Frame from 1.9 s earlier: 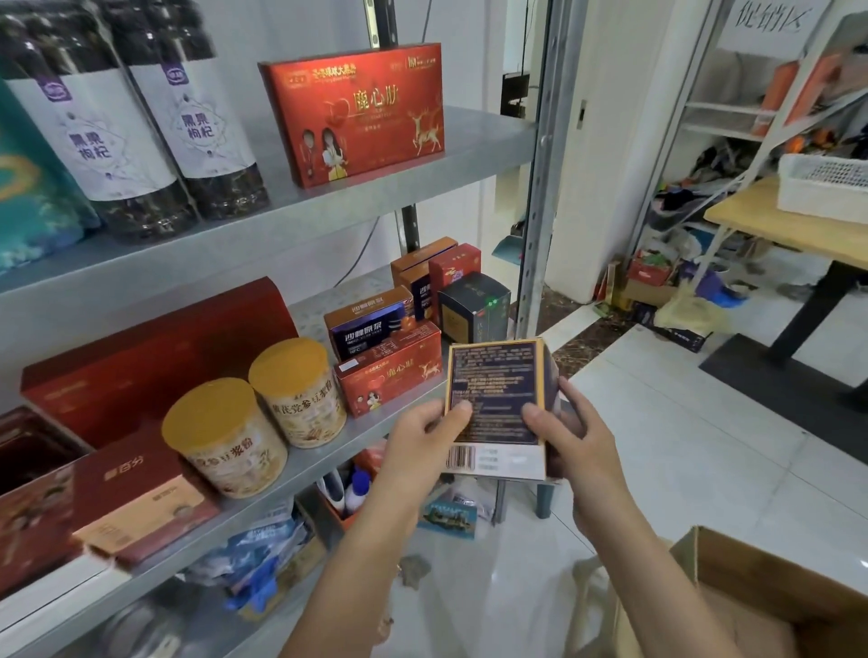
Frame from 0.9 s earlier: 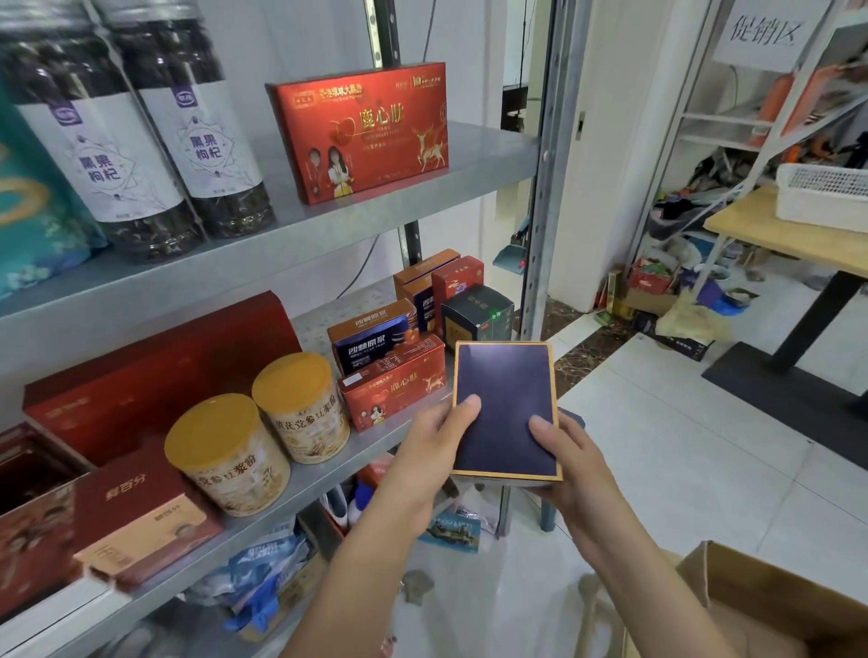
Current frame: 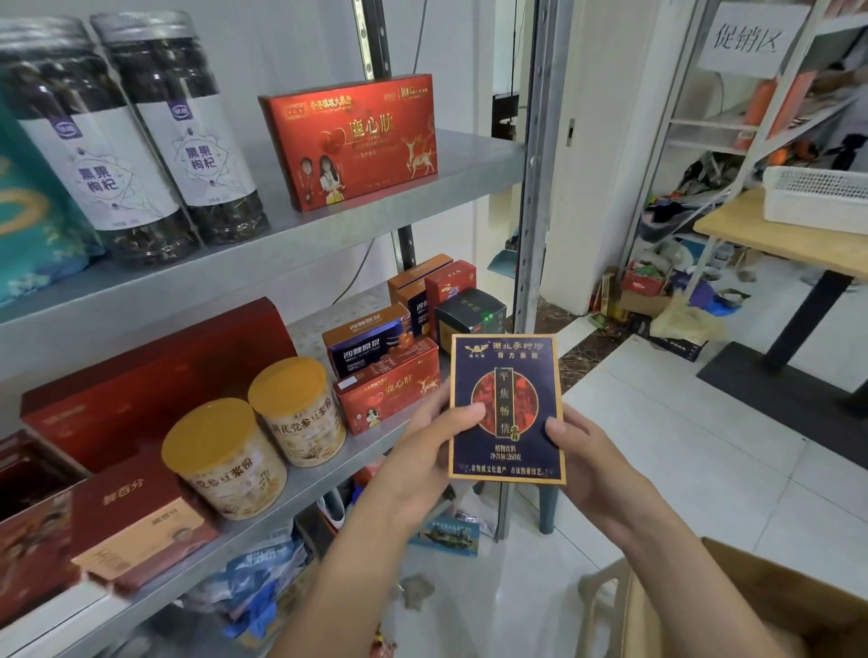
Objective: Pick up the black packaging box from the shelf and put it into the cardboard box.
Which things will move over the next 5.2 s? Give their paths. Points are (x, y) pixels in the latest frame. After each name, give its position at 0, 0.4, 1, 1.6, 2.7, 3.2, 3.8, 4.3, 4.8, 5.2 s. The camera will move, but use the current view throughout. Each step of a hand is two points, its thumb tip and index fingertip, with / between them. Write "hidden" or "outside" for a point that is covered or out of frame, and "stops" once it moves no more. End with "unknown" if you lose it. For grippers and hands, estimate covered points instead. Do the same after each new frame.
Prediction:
black box with gold trim: (506, 408) (527, 410) (575, 413) (512, 436) (517, 477) (528, 490) (530, 500) (528, 555) (664, 633) outside
left hand: (491, 412)/(491, 384) (555, 433)/(472, 340) (593, 457)/(545, 356) (498, 421)/(521, 379) (505, 407)/(545, 394) (515, 410)/(558, 394) (517, 428)/(560, 417) (520, 484)/(548, 485) (615, 567)/(675, 544) outside
right hand: (534, 423)/(513, 398) (495, 468)/(568, 390) (604, 430)/(611, 357) (586, 377)/(557, 350) (567, 475)/(497, 372) (591, 477)/(502, 391) (592, 457)/(512, 401) (596, 460)/(533, 431) (766, 583)/(705, 500) outside

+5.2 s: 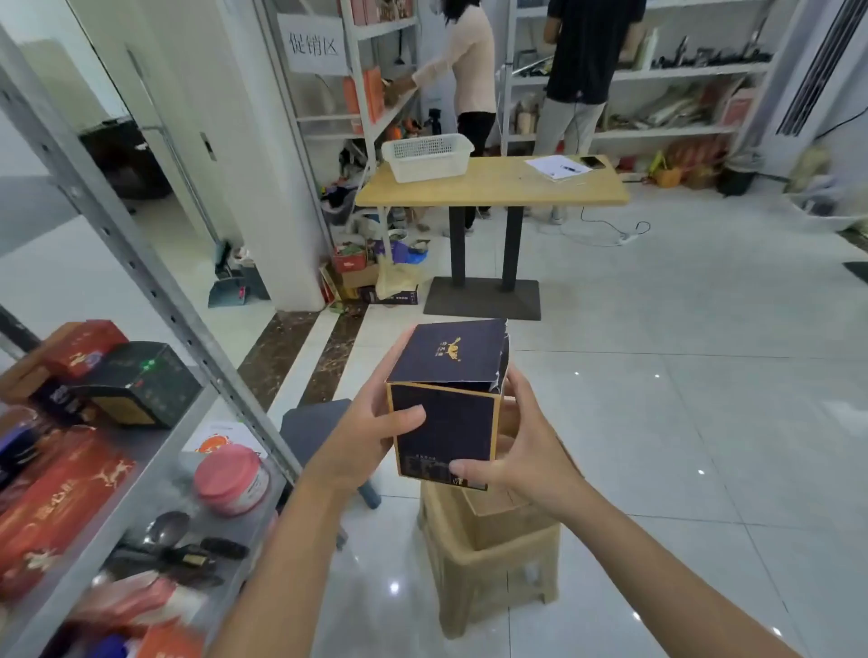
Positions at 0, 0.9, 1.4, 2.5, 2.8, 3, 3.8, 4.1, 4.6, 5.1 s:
black box with gold trim: (449, 400) (547, 355) (544, 374) (501, 395) (497, 412) (504, 421) (510, 443) (511, 444) (518, 437) hidden
left hand: (440, 408)/(422, 343) (531, 332)/(541, 317) (553, 362)/(515, 349) (487, 378)/(477, 375) (499, 397)/(484, 389) (499, 397)/(495, 408) (447, 432)/(444, 390) (448, 434)/(445, 391) (452, 431)/(446, 394) (265, 484)/(201, 472)
right hand: (442, 468)/(483, 357) (521, 399)/(560, 326) (533, 417)/(561, 343) (512, 380)/(500, 377) (490, 427)/(522, 391) (488, 432)/(533, 391) (517, 467)/(499, 418) (514, 464)/(489, 431) (517, 456)/(497, 420) (361, 412)/(341, 375)

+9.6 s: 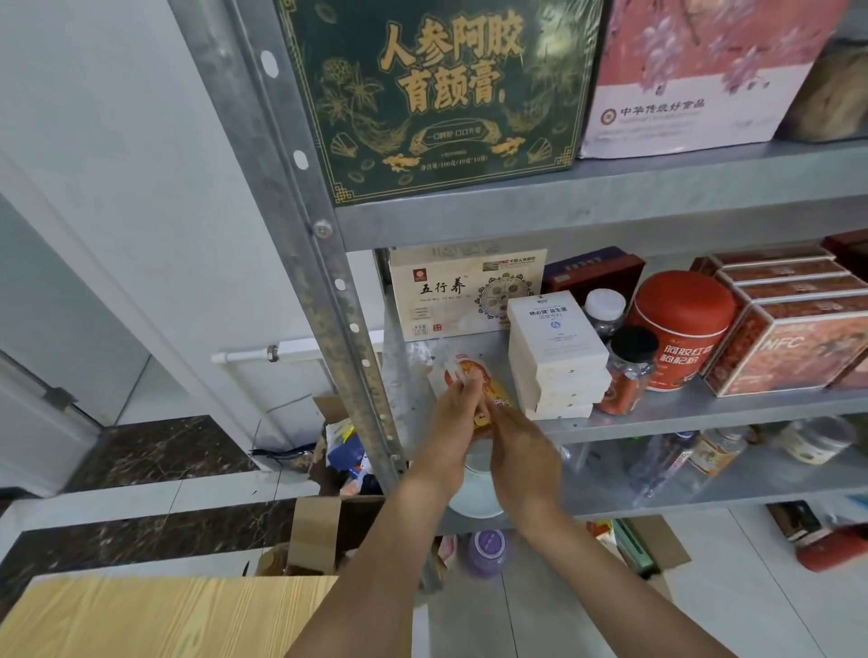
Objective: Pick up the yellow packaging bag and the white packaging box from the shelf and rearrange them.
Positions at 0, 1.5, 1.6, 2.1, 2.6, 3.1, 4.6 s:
yellow and white juice pouch: (472, 389) (430, 389) (421, 392) (421, 392) (421, 392) (421, 392) hidden
yellow and white juice pouch: hidden (489, 382) (489, 382) (489, 382) (488, 385) (494, 393) (422, 392)
left hand: (480, 372)/(492, 381) (453, 419)/(429, 378) (458, 414)/(435, 375) (446, 413)/(429, 372) (448, 374)/(436, 354) (484, 370)/(491, 361) (438, 420)/(437, 371)
right hand: (490, 430)/(484, 409) (487, 414)/(480, 373) (487, 419)/(484, 370) (497, 419)/(486, 375) (522, 388)/(511, 351) (492, 421)/(484, 405) (494, 426)/(495, 369)

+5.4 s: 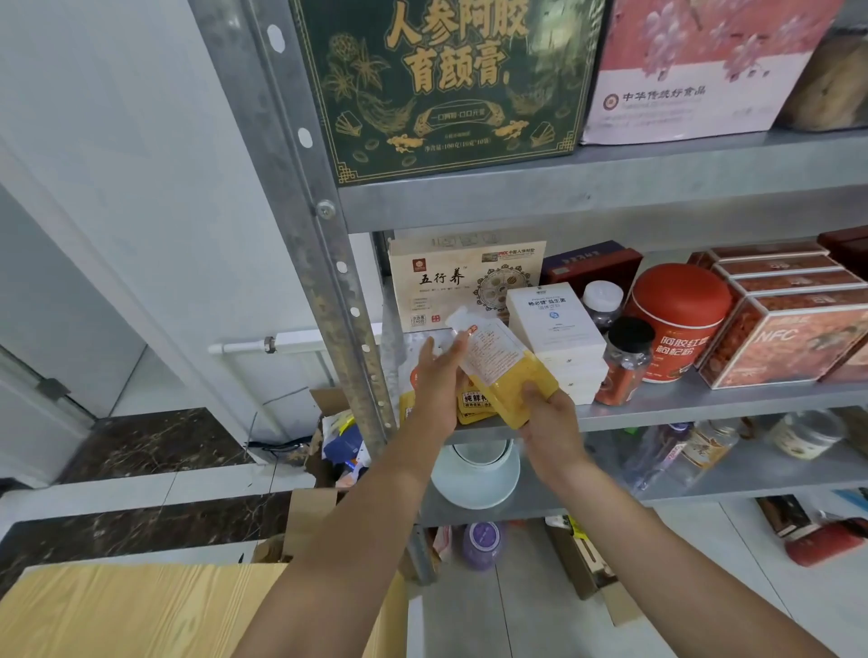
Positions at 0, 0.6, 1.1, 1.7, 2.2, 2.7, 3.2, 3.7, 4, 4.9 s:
yellow and white juice pouch: (502, 365) (500, 384) (464, 369) (435, 374) (416, 372) (416, 372) (416, 372) (416, 372) hidden hidden
yellow and white juice pouch: hidden hidden hidden (479, 375) (479, 375) (500, 365) (499, 372) (474, 362) (479, 362) (429, 381)
left hand: (467, 336)/(456, 336) (482, 337)/(468, 334) (447, 354)/(452, 347) (437, 385)/(404, 339) (443, 378)/(418, 357) (462, 325)/(456, 323) (474, 335)/(484, 323) (463, 342)/(463, 335) (473, 342)/(469, 338) (425, 389)/(415, 353)
right hand: (524, 385)/(511, 368) (506, 403)/(502, 392) (467, 404)/(478, 375) (477, 408)/(477, 361) (487, 405)/(486, 368) (503, 408)/(500, 370) (507, 394)/(497, 379) (477, 400)/(484, 356) (485, 390)/(484, 389) (471, 397)/(482, 375)

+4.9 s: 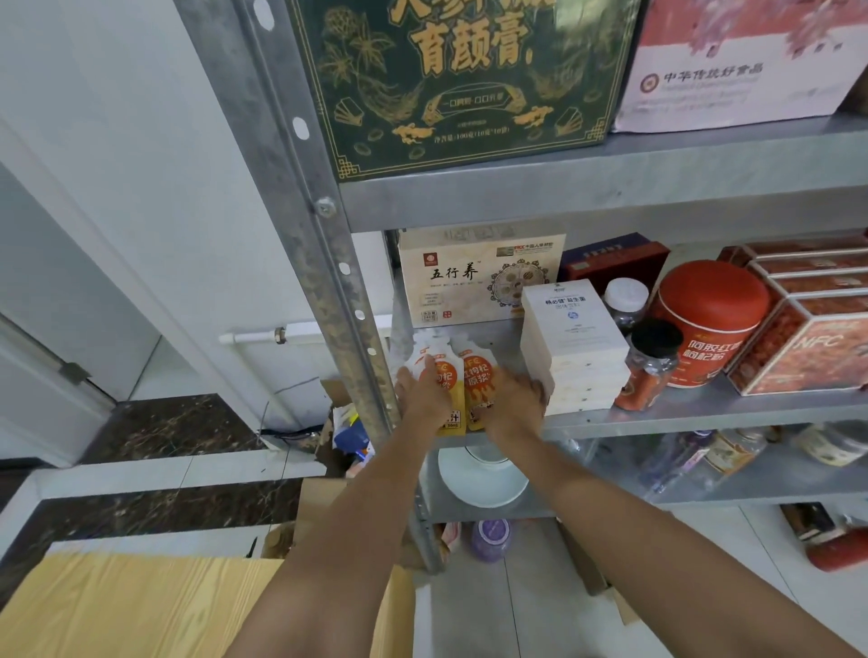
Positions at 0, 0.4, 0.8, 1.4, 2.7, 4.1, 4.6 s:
yellow and white juice pouch: (438, 384) (454, 397) (454, 397) (454, 397) (454, 397) hidden hidden
yellow and white juice pouch: (477, 381) (486, 346) (495, 343) (485, 313) (452, 357) (446, 379) (446, 379)
small white box: (575, 322) (575, 322) (575, 322) (575, 322) (575, 322) (566, 323) (529, 327)
left hand: (435, 390)/(425, 351) (451, 395)/(434, 352) (476, 293)/(483, 299) (513, 280)/(503, 281) (451, 360)/(447, 347) (468, 385)/(457, 348) (482, 295)/(506, 302)
right hand: (482, 398)/(494, 375) (499, 369)/(507, 359) (496, 368)/(495, 356) (513, 356)/(507, 312) (439, 409)/(467, 373) (531, 357)/(579, 301) (505, 381)/(542, 305)

